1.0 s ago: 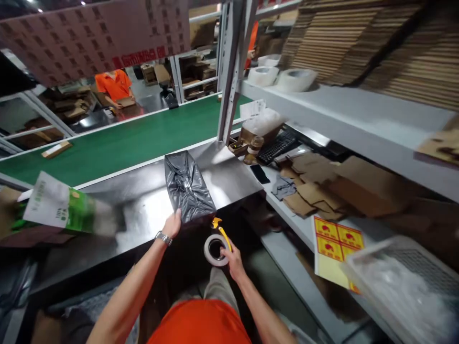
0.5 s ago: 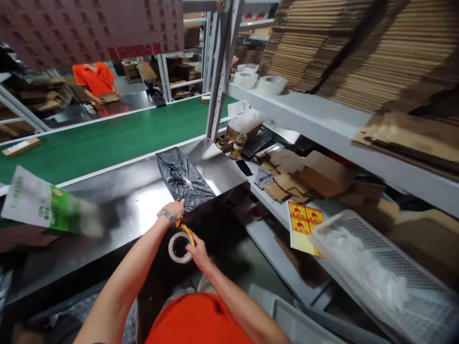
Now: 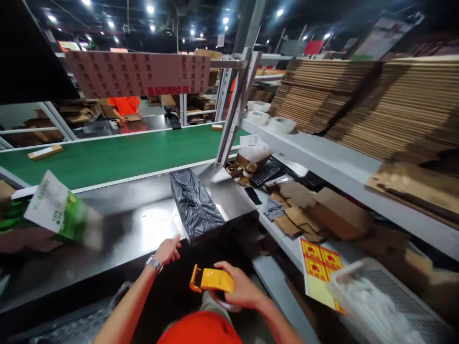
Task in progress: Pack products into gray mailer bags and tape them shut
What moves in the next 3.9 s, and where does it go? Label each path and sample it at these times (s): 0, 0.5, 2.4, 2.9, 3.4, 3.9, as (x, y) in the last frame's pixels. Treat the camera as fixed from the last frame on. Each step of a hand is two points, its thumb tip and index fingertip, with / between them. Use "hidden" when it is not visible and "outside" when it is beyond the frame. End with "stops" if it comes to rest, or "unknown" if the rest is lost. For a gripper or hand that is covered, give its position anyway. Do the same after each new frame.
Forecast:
box wrapped in gray mailer bag: (195, 204) (195, 204) (185, 195) (179, 162) (179, 165) (180, 168)
yellow tape dispenser with tape roll: (214, 284) (225, 213) (210, 176) (218, 183) (212, 168) (208, 199)
left hand: (184, 232)/(181, 249) (204, 207)/(207, 216) (181, 202)/(180, 216) (162, 170)/(162, 164) unknown
right hand: (223, 295)/(212, 270) (238, 225)/(224, 210) (213, 183)/(204, 172) (216, 191)/(206, 182) (209, 176)/(201, 172) (207, 208)/(200, 197)

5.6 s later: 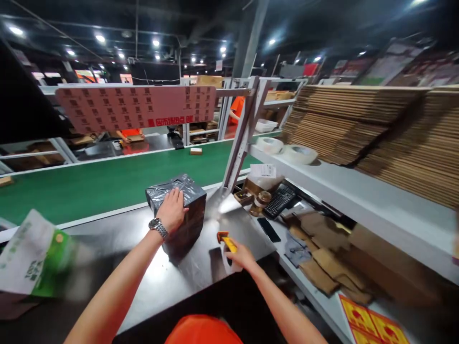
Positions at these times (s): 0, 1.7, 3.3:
box wrapped in gray mailer bag: (178, 214) (165, 252) (160, 256)
yellow tape dispenser with tape roll: (229, 250) (244, 226) (244, 226)
white shipping label: (263, 171) (263, 171) (234, 200)
right hand: (230, 249)/(228, 238) (191, 231)/(193, 211) (239, 204)/(241, 208)

